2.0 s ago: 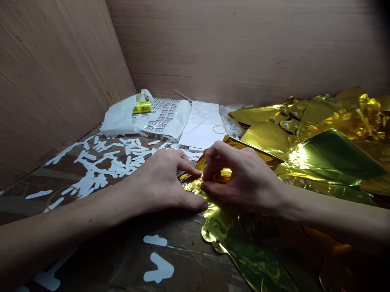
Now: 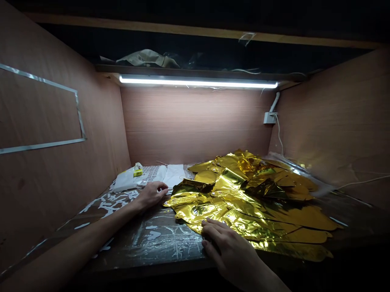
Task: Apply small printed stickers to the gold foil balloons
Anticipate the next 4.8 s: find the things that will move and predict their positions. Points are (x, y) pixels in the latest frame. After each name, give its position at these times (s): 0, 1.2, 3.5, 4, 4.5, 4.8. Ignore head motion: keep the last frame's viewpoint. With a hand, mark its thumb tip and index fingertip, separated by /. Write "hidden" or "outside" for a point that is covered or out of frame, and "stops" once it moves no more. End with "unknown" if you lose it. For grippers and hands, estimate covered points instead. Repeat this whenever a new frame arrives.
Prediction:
white folding card: (175, 174) (175, 174) (175, 174) (176, 172) (185, 175) (186, 171)
left hand: (170, 190)/(167, 190) (169, 193)/(170, 189) (170, 184)/(169, 180) (173, 192)/(172, 189) (169, 186)/(170, 181) (171, 188)/(172, 183)
right hand: (205, 242)/(199, 238) (206, 242)/(199, 235) (190, 179)/(192, 183) unknown

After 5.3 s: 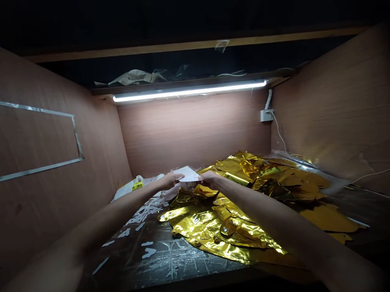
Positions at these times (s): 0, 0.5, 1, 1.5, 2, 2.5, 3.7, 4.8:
gold foil balloon: (210, 221) (210, 221) (210, 221) (210, 221) (210, 221) (210, 221) (230, 218) (222, 189)
white folding card: (187, 174) (209, 176) (225, 169) (189, 182) (181, 200) (172, 201) hidden (182, 204)
left hand: (183, 182)/(184, 178) (192, 179)/(191, 175) (192, 178)/(192, 175) (202, 185)/(206, 173) (166, 182)/(168, 179) (130, 228)/(129, 231) unknown
right hand: (194, 174)/(195, 176) (220, 172)/(220, 173) (231, 171)/(231, 172) (204, 184)/(200, 185) (195, 196)/(190, 196) (190, 196)/(185, 196) (253, 228)/(255, 232) (230, 175)/(228, 177)

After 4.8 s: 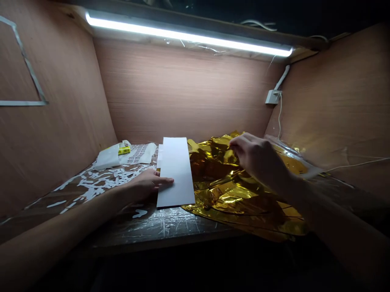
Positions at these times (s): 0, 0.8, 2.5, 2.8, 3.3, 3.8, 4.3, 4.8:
gold foil balloon: (216, 162) (211, 174) (200, 177) (203, 177) (202, 175) (209, 178) (210, 176) (206, 171)
white folding card: (175, 172) (177, 190) (177, 180) stops
left hand: (176, 180)/(168, 182) (171, 192)/(173, 195) unknown
right hand: (233, 148)/(229, 151) (249, 190)/(250, 193) (214, 177)/(207, 175) (213, 177)/(209, 177) (210, 178)/(206, 176) (210, 179)/(206, 174) (218, 169)/(218, 166) (221, 159)/(224, 158)

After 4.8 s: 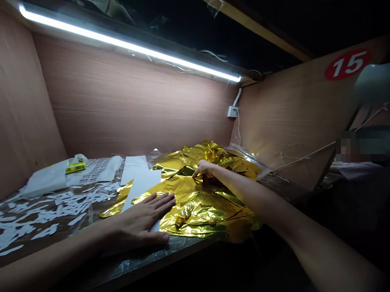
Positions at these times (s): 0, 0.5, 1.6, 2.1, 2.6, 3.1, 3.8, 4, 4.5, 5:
gold foil balloon: (177, 185) (178, 183) (172, 190) (176, 189) (174, 192) (168, 197) (166, 196) (163, 196) (162, 197) (168, 191)
left hand: (169, 241)/(180, 201) (169, 240)/(179, 200) (165, 225)/(164, 181) (167, 212)/(175, 198) (166, 214)/(173, 204) (152, 212)/(164, 210) (148, 211)/(157, 202) (144, 207)/(153, 201) (155, 205)/(157, 200) (168, 192)/(159, 195)
right hand: (193, 170)/(196, 168) (194, 161)/(195, 159) (168, 199)/(164, 202) (169, 207)/(170, 212) (169, 201)/(163, 197) unknown

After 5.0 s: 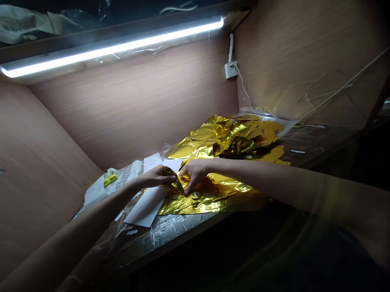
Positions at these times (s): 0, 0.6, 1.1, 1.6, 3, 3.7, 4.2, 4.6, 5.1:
gold foil balloon: (178, 179) (183, 175) (185, 177) (182, 175) (174, 186) (183, 170) (155, 77) (146, 52) (141, 50)
left hand: (177, 180)/(171, 185) (183, 176)/(181, 172) (187, 195)/(192, 188) (187, 209)/(190, 182) (173, 193)/(179, 189) (199, 214)/(203, 195) (231, 189)/(229, 173) (241, 169)/(243, 163) (288, 238)/(289, 237)
right hand: (189, 196)/(185, 180) (191, 195)/(197, 181) (182, 182)/(180, 168) (179, 173)/(183, 170) unknown

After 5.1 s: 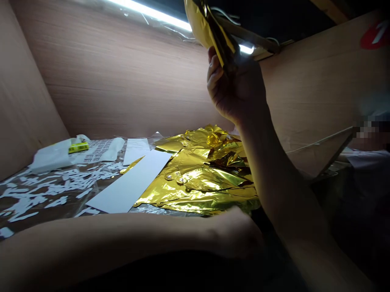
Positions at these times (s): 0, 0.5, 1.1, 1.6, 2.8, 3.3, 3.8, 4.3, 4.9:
gold foil balloon: (211, 32) (164, 130) (158, 181) (150, 195) (154, 199) (153, 205) (159, 205) (158, 199) (158, 201)
white folding card: (131, 182) (131, 182) (148, 186) (155, 193) (155, 193) (155, 193) (159, 192) (157, 185) (159, 186)
left hand: (264, 248)/(266, 247) (238, 273)/(231, 274) (143, 217)/(138, 206) (152, 208)/(156, 185) (140, 216)/(156, 192) (141, 213)/(158, 195) (141, 220)/(158, 192) (150, 218)/(159, 188) (150, 219)/(160, 188)
right hand: (216, 56)/(204, 59) (172, 133)/(167, 130) (159, 181)/(155, 182) (155, 197)/(151, 206) (159, 201)/(160, 201) (157, 195)/(161, 198) (161, 170)/(157, 163) (164, 169)/(157, 165) (165, 172)/(162, 170)

